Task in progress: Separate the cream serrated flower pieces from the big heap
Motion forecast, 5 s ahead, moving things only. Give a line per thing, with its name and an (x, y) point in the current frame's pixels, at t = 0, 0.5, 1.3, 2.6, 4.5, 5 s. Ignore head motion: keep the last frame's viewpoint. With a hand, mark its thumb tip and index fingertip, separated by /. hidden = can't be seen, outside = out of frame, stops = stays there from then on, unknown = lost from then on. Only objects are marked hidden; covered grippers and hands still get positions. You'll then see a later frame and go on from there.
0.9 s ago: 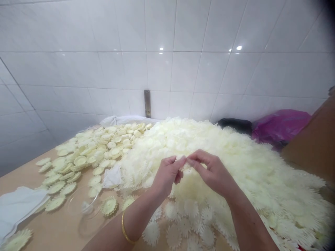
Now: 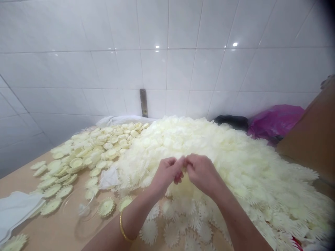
stack of cream serrated flower pieces: (184, 166) (181, 165) (183, 163) (184, 163) (153, 248) (153, 238)
left hand: (184, 159)/(182, 171) (183, 167)/(175, 171) (184, 157)/(185, 159) (186, 159)/(180, 169) (157, 245)/(146, 250) (161, 232)/(158, 247)
right hand: (191, 164)/(190, 173) (223, 146)/(220, 152) (187, 156)/(184, 162) (189, 159)/(188, 166) (229, 232)/(231, 238) outside/(205, 250)

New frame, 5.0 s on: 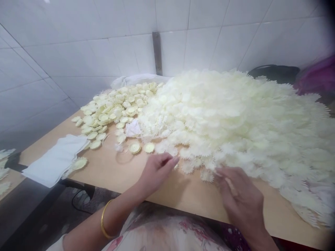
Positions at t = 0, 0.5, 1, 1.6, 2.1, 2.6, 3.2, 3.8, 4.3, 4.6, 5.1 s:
thin whitish serrated flower piece: hidden (209, 177) (221, 168) (212, 162) (208, 161) (212, 160) (214, 166) (214, 158) (215, 161) (214, 163) (215, 164)
left hand: (179, 159)/(177, 169) (213, 173)/(207, 175) (229, 168)/(222, 170) (217, 161)/(209, 167) (215, 158)/(202, 164) (216, 160)/(204, 165) (217, 159)/(211, 170) (214, 159)/(204, 165) (214, 158)/(205, 166) (215, 160)/(213, 162) (217, 161)/(207, 164)
right hand: (219, 178)/(215, 173) (218, 184)/(213, 178) (227, 168)/(222, 171) (221, 164)/(218, 161) (214, 167)/(210, 167) (217, 164)/(212, 168) (219, 165)/(217, 172) (257, 164)/(244, 173) (250, 166)/(241, 163) (244, 167)/(237, 165) (235, 168)/(226, 168)

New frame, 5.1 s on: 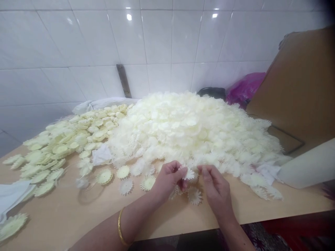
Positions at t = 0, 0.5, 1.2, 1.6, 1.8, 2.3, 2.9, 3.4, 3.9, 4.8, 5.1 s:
thin whitish serrated flower piece: (188, 172) (188, 174) (188, 174) (187, 177) (185, 175) (182, 174) (178, 170) (157, 152) (146, 149) (144, 151) (146, 148)
left hand: (189, 168)/(182, 174) (190, 170)/(184, 177) (190, 170)/(187, 176) (187, 173)/(182, 179) (185, 172)/(179, 178) (185, 182)/(179, 180) (176, 168)/(171, 168) (159, 155)/(157, 153) (148, 147)/(147, 151) (144, 144)/(145, 151) (148, 147)/(145, 153)
right hand: (204, 170)/(198, 173) (192, 177)/(190, 183) (194, 175)/(190, 177) (192, 178)/(191, 177) (192, 177)/(190, 180) (184, 184)/(183, 179) (191, 169)/(190, 176) (159, 150)/(160, 156) (152, 145)/(153, 150) (149, 155)/(142, 155) (157, 146)/(154, 148)

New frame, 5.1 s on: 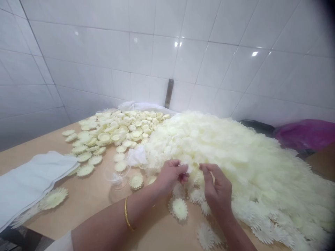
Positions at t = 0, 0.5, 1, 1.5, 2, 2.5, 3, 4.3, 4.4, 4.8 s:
thin whitish serrated flower piece: (187, 166) (189, 172) (194, 172) (195, 173) (196, 174) (196, 174) (194, 170) (191, 170) (193, 170) (194, 172)
left hand: (191, 166)/(185, 170) (195, 169)/(188, 175) (194, 170)/(189, 172) (195, 170)/(193, 172) (193, 168)/(192, 171) (193, 168)/(188, 177) (192, 170)/(190, 173) (191, 169)/(190, 173) (193, 170)/(192, 174) (191, 164)/(191, 170)
right hand: (206, 170)/(200, 170) (192, 173)/(186, 173) (195, 171)/(196, 170) (196, 171)/(199, 180) (196, 173)/(202, 182) (199, 175)/(196, 177) (201, 175)/(193, 169) (193, 173)/(194, 167) (193, 174)/(191, 170) (198, 170)/(200, 180)

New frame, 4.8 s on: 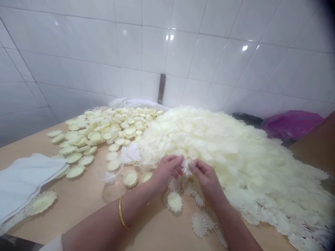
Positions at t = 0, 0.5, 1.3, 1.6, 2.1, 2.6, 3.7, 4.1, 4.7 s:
thin whitish serrated flower piece: (186, 166) (190, 166) (180, 161) (181, 161) (181, 164) (185, 168) (185, 166) (186, 167) (181, 159)
left hand: (184, 158)/(184, 164) (192, 166)/(187, 169) (183, 161)/(179, 168) (183, 161)/(176, 169) (183, 164)/(176, 169) (185, 165)/(183, 170) (183, 161)/(175, 165) (186, 163)/(182, 170) (181, 156)/(176, 164)
right hand: (190, 163)/(193, 173) (193, 159)/(195, 174) (194, 162)/(189, 159) (189, 166)/(185, 169) (185, 165)/(186, 171) (190, 166)/(190, 172) (192, 164)/(190, 166) (190, 166)/(188, 172) (208, 159)/(207, 164)

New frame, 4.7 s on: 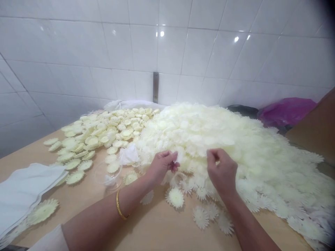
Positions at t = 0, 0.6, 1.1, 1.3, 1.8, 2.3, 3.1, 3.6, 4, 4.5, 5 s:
stack of cream serrated flower pieces: (176, 197) (176, 197) (176, 197) (173, 200) (175, 157) (175, 156) (175, 160) (180, 161) (179, 163) (188, 161) (178, 157)
left hand: (179, 153)/(174, 161) (181, 156)/(175, 155) (181, 159)/(179, 165) (183, 161)/(180, 167) (176, 151)/(178, 155) (180, 157)/(177, 158) (178, 153)/(176, 162) (182, 156)/(182, 164) (183, 158)/(179, 162) (186, 158)/(183, 165) (181, 160)/(177, 159)
right hand: (206, 153)/(205, 159) (200, 156)/(199, 161) (178, 203)/(178, 206) (182, 198)/(180, 207) (182, 158)/(177, 157) (189, 158)/(184, 156) (179, 165)/(178, 158) (188, 160)/(182, 157) (187, 162)/(181, 158) (200, 152)/(199, 157) (193, 153)/(195, 159)

